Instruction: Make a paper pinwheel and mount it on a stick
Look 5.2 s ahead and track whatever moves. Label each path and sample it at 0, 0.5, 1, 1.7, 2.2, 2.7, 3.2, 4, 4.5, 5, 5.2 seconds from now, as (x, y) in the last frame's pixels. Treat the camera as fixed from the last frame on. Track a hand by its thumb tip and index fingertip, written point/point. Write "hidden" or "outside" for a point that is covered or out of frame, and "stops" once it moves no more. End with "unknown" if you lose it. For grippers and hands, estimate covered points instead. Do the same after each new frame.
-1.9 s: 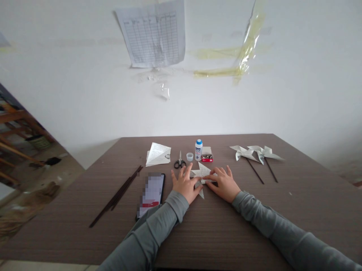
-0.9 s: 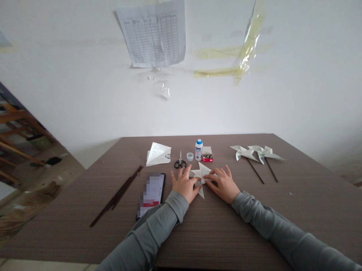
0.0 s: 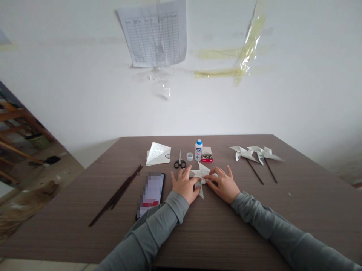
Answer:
left hand: (196, 188)/(200, 181) (197, 187)/(200, 180) (197, 188)/(200, 180) (198, 187)/(201, 178) (197, 188)/(199, 179) (197, 188)/(200, 180) (196, 187)/(199, 179) (191, 185)/(196, 174) (191, 185)/(198, 173) (189, 185)/(193, 170) (189, 185)/(193, 172)

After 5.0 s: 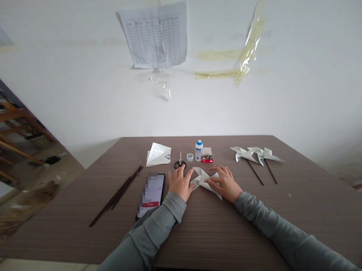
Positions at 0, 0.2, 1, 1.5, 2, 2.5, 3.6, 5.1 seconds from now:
white glue bottle with blue top: (199, 151) (199, 151) (199, 151) (199, 151) (199, 151) (198, 151) (219, 160) (207, 165)
left hand: (189, 185)/(193, 170) (189, 185)/(193, 173) (188, 188)/(196, 187) (190, 187)/(194, 179) (190, 188)/(193, 179) (190, 188)/(192, 178) (197, 185)/(200, 177) (198, 190)/(200, 182)
right hand: (205, 181)/(204, 184) (206, 181)/(205, 185) (208, 181)/(206, 183) (206, 181)/(202, 181) (210, 167)/(203, 161) (200, 157)/(192, 151) (213, 162)/(213, 153) (200, 173)/(205, 172)

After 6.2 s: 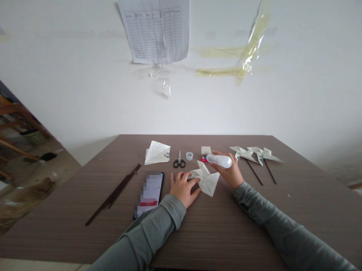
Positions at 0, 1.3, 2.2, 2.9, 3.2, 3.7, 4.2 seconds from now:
white glue bottle with blue top: (219, 160) (214, 159) (216, 153) (199, 149) stops
right hand: (211, 161)/(210, 155) (214, 161)/(217, 164) (210, 155)/(218, 157) (196, 151)/(201, 150) (195, 152)/(199, 151) (203, 151)/(203, 147) (206, 183)/(205, 183)

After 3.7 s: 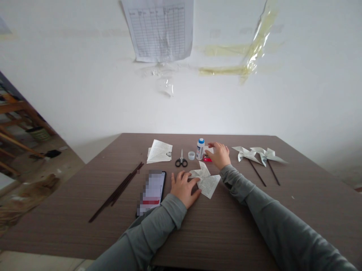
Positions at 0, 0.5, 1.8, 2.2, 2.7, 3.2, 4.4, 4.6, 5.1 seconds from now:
right hand: (206, 150)/(206, 147) (209, 183)/(207, 183) (212, 180)/(208, 181) (210, 175)/(206, 175) (210, 175)/(206, 179) (210, 176)/(206, 179) stops

